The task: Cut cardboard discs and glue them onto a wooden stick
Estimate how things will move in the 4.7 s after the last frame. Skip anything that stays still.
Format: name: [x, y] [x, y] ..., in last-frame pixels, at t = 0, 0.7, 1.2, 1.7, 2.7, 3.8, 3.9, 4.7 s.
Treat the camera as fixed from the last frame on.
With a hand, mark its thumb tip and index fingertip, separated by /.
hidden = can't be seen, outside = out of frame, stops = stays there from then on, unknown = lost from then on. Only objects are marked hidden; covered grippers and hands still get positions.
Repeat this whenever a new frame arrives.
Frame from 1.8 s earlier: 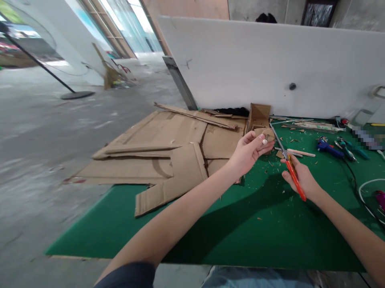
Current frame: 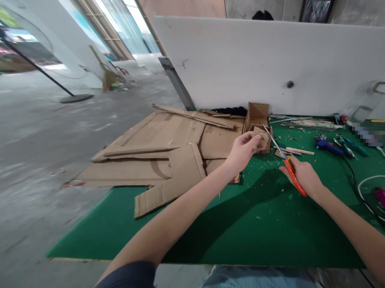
left hand: [263, 136]/[258, 141] [262, 133]/[258, 137] [264, 136]/[258, 142] [265, 137]/[261, 141] [271, 141]/[263, 149] [266, 136]/[259, 143] stops
right hand: [280, 167]/[284, 163] [279, 174]/[281, 153] [278, 174]/[279, 154] [278, 171]/[281, 161] [283, 167]/[286, 162] [279, 172]/[280, 154] [279, 172]/[280, 155] [282, 165]/[286, 164]

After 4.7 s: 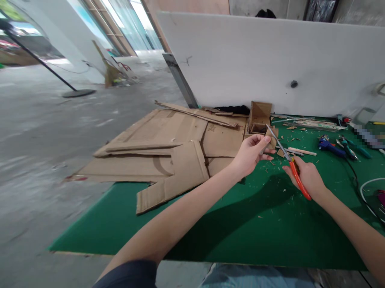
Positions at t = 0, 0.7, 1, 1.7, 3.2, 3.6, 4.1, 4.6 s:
right hand: [284, 165]/[288, 164] [280, 173]/[283, 157] [282, 170]/[283, 161] [286, 167]/[287, 162] [285, 167]/[286, 160] [287, 166]/[289, 164] [284, 172]/[284, 153] [287, 165]/[287, 165]

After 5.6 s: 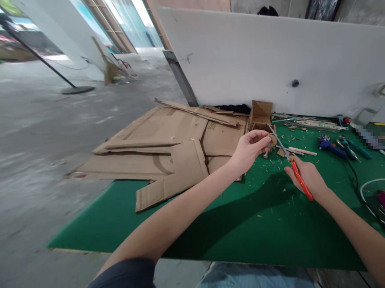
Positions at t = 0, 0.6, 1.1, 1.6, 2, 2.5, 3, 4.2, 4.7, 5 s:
left hand: [271, 137]/[269, 137] [271, 136]/[265, 135] [271, 137]/[267, 139] [271, 136]/[265, 138] [270, 135]/[263, 139] [270, 136]/[264, 138] [271, 136]/[266, 140] [269, 134]/[261, 138] stops
right hand: [286, 166]/[287, 162] [284, 170]/[286, 153] [285, 168]/[285, 159] [286, 166]/[288, 160] [282, 171]/[284, 155] [283, 169]/[285, 158] [284, 167]/[287, 160] [282, 170]/[284, 158] [284, 166]/[289, 165] [286, 167]/[288, 156]

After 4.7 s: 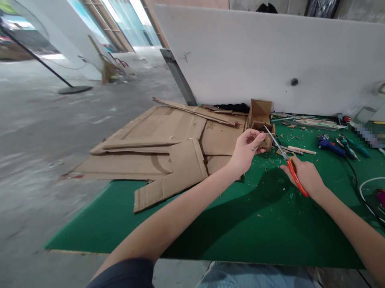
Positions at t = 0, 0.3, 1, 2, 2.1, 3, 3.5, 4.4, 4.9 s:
scissors with orange and yellow handles: [288, 161] [292, 160] [290, 161] [291, 159] [291, 159] [295, 157] [290, 161] stops
right hand: [283, 165]/[289, 164] [286, 166]/[287, 155] [284, 166]/[289, 158] [286, 169]/[288, 151] [285, 169]/[288, 152] [288, 165]/[291, 157] [284, 171]/[286, 156] [283, 167]/[288, 161] [284, 165]/[291, 163]

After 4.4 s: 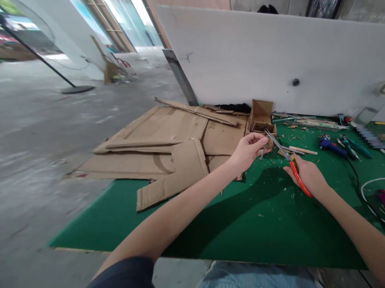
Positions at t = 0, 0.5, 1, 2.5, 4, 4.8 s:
right hand: [284, 167]/[289, 161] [285, 165]/[292, 163] [287, 166]/[291, 151] [286, 165]/[295, 148] [290, 169]/[291, 155] [287, 171]/[289, 164]

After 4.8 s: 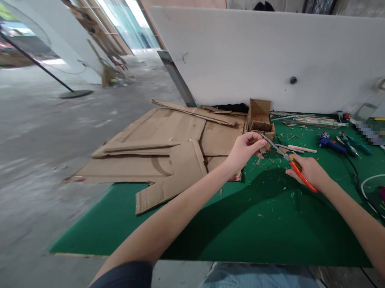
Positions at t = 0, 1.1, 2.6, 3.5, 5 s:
scissors with orange and yellow handles: [291, 162] [290, 160] [294, 159] [308, 148] [312, 148]
left hand: [269, 141]/[262, 143] [269, 147]/[265, 142] [269, 149]/[262, 145] [266, 147]/[266, 130] [270, 149]/[268, 138]
right hand: [286, 170]/[288, 163] [284, 171]/[289, 150] [287, 167]/[293, 152] [304, 152]/[313, 146] [315, 152]/[319, 150]

